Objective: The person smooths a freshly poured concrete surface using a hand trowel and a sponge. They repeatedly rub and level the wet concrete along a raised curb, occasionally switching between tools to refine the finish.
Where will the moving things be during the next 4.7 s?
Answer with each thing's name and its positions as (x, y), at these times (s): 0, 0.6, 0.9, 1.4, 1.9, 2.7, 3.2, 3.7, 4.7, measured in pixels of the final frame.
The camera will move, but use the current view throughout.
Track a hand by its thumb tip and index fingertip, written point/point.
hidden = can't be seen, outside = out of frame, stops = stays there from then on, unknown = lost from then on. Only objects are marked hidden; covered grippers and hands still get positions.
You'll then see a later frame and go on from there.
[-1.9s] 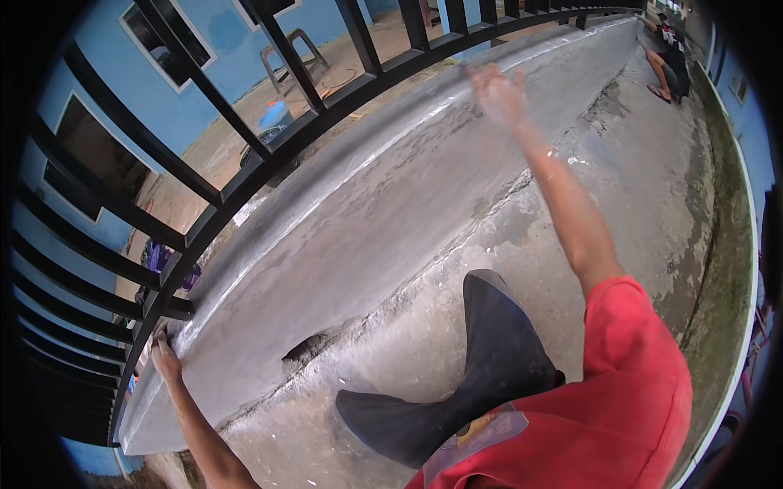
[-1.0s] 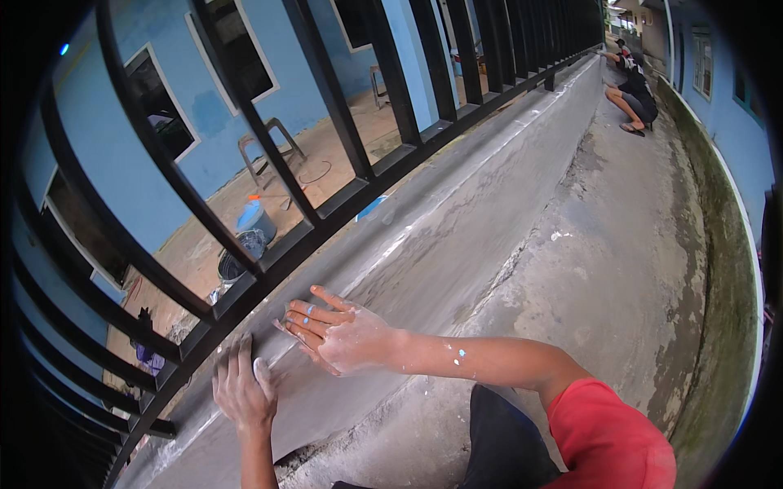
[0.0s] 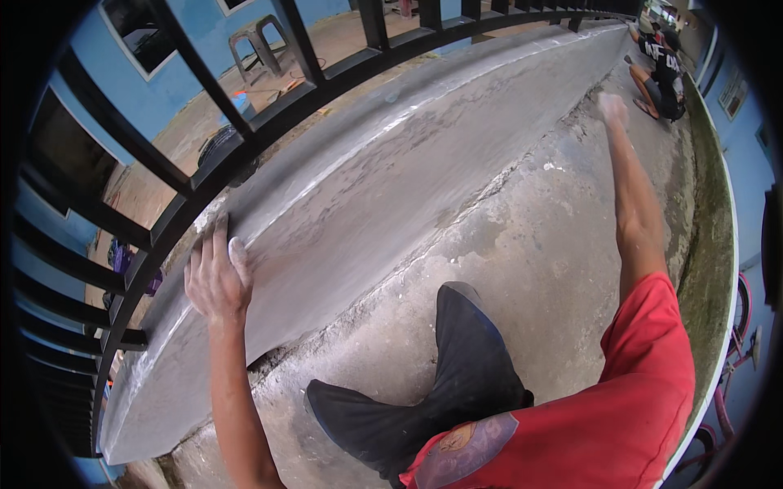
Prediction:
folded reddish sandpaper: hidden (498, 241) (478, 265) (501, 286) (476, 287) (437, 306) (396, 316) (169, 411) (131, 373)
left hand: (220, 251)/(204, 228) (186, 325)/(160, 312) (427, 191)/(393, 170) (206, 210)/(184, 220) (211, 273)/(183, 255) (155, 448)/(155, 459) (129, 426)/(131, 437) (110, 416)/(103, 411) (101, 405)/(105, 395)
right hand: (575, 88)/(578, 95) (505, 249)/(495, 233) (489, 265)/(482, 257) (505, 290)/(496, 279) (487, 290)/(475, 282) (447, 306)/(440, 299) (408, 317)/(397, 310) (192, 421)/(164, 412) (132, 390)/(130, 365)

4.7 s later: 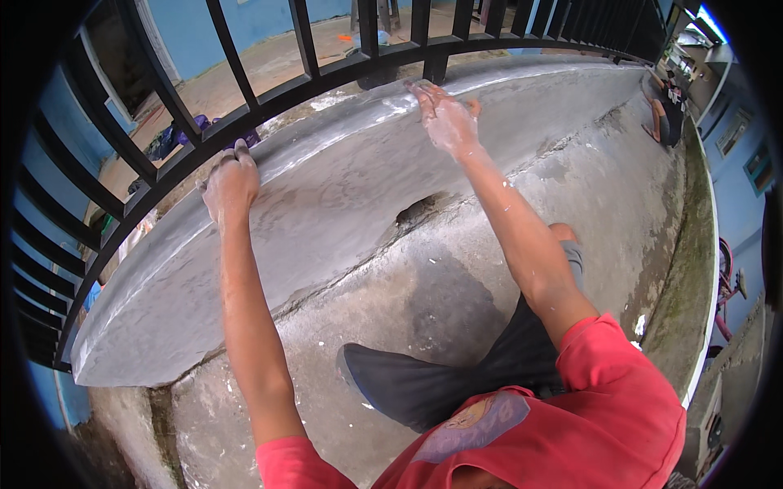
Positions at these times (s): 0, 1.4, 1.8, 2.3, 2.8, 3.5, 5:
folded reddish sandpaper: (417, 89) (398, 94) (456, 85) (331, 132) (350, 115) (325, 111) (314, 117)
left hand: (237, 146)/(229, 156) (226, 156)/(211, 168) (232, 151)/(217, 169) (230, 155)/(215, 172) (225, 161)/(214, 176) (228, 162)/(218, 177) (232, 158)/(222, 173)
right hand: (392, 107)/(385, 97) (412, 104)/(404, 103) (444, 105)/(433, 91) (342, 149)/(330, 134) (326, 134)/(318, 133) (308, 129)/(310, 127) (301, 141)/(291, 133)

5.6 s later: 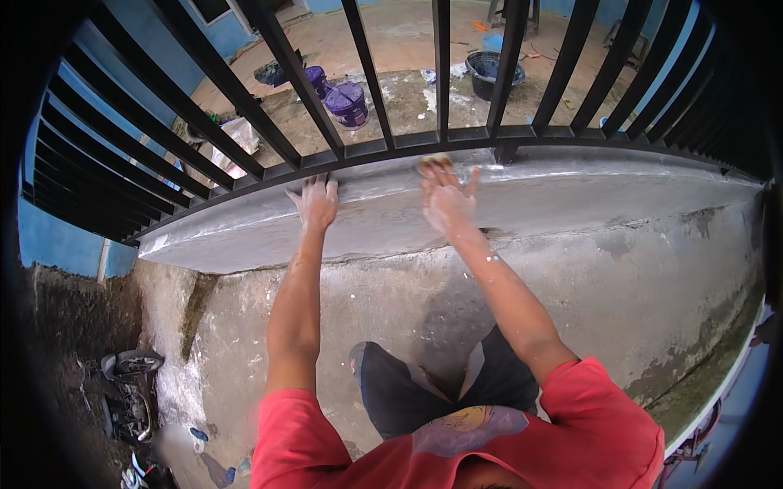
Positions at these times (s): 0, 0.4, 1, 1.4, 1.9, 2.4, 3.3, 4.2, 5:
folded reddish sandpaper: (434, 163) (604, 381) (657, 324) (640, 387) (636, 402) (634, 410) (641, 426) hidden hidden
left hand: (337, 182)/(329, 170) (377, 446)/(370, 445) outside outside outside outside outside outside outside
right hand: (431, 185)/(429, 169) (604, 378)/(606, 379) (657, 318)/(650, 327) (637, 380)/(630, 390) (634, 398)/(629, 405) (632, 407)/(630, 411) (642, 422)/(634, 429) (648, 440)/(648, 439) (635, 429)/(637, 426)

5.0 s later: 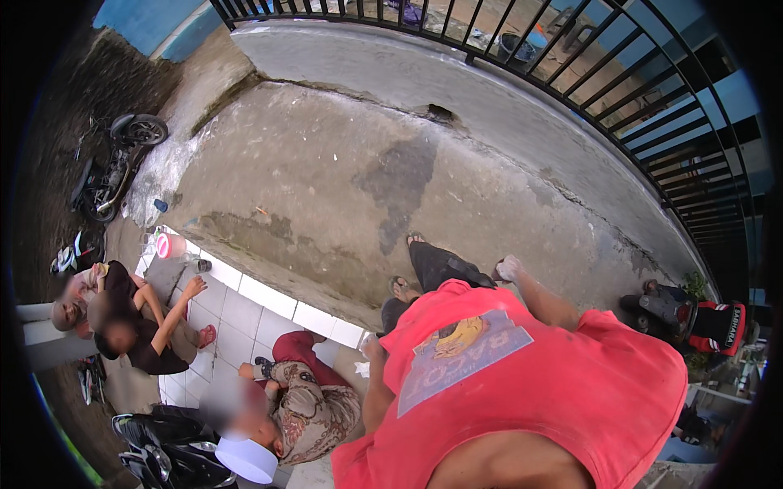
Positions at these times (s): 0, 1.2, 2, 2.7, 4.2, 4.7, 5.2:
folded reddish sandpaper: hidden (399, 73) (428, 48) (367, 32) (411, 36) (377, 28) (356, 32)
left hand: (373, 331)/(378, 332) (281, 121)/(280, 125) (333, 27)/(332, 25) (337, 23)/(338, 21) stops
right hand: (500, 273)/(503, 275) (393, 75)/(402, 72) (413, 49)/(419, 49) (367, 38)/(374, 34) (395, 40)/(403, 44) (377, 33)/(383, 39) (355, 39)/(360, 35)

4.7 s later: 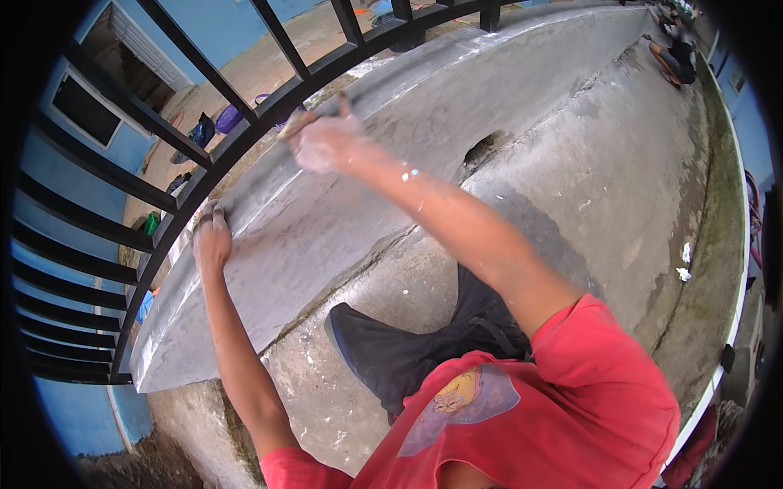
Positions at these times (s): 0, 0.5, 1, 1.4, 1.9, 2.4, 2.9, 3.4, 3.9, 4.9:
folded reddish sandpaper: (297, 125) (273, 174) (263, 187) (378, 87) (408, 71) (378, 83) (304, 144) (231, 219) (230, 219) (187, 257)
left hand: (217, 207)/(215, 201) (218, 209)/(214, 203) (214, 209)/(211, 206) (218, 205)/(215, 201) (220, 209)/(217, 207) (173, 260)/(172, 265) (160, 286)/(162, 283) stops
right hand: (312, 130)/(327, 136) (289, 183)/(284, 172) (276, 196)/(279, 186) (370, 110)/(367, 98) (385, 97)/(386, 84) (379, 102)/(365, 86) (308, 163)/(298, 142) (236, 235)/(228, 212) (237, 227)/(234, 205) (197, 264)/(205, 249)

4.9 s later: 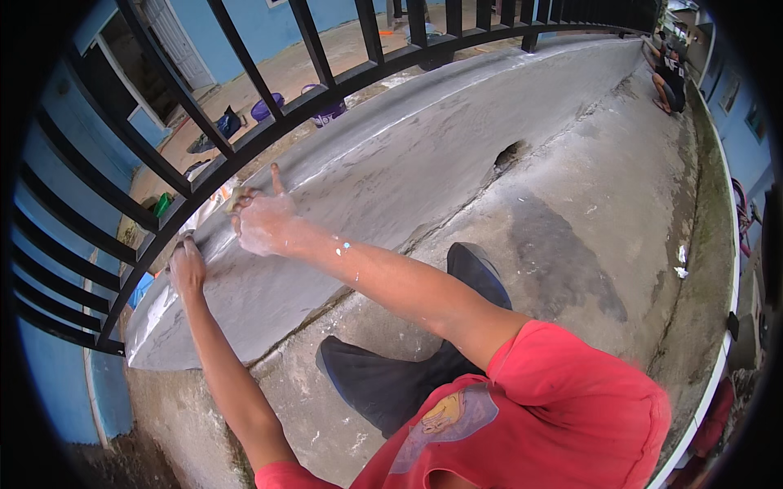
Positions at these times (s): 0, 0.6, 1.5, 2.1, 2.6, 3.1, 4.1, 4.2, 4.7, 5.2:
folded reddish sandpaper: (241, 199) (266, 172) (421, 94) (350, 136) (375, 118) (461, 80) (499, 117) (493, 120) (408, 116) (189, 280)
left hand: (187, 235)/(187, 239) (185, 237)/(186, 240) (187, 235)/(187, 248) (187, 236)/(186, 245) (185, 236)/(186, 243) (179, 243)/(182, 246) (173, 254)/(174, 253) (174, 256)/(173, 254) (185, 242)/(187, 250) (144, 293)/(150, 289)
right hand: (256, 204)/(260, 198) (281, 184)/(295, 189) (411, 114)/(409, 97) (363, 154)/(356, 124) (373, 158)/(370, 128) (449, 106)/(452, 83) (524, 125)/(508, 117) (514, 126)/(501, 118) (407, 128)/(402, 109) (204, 295)/(189, 273)

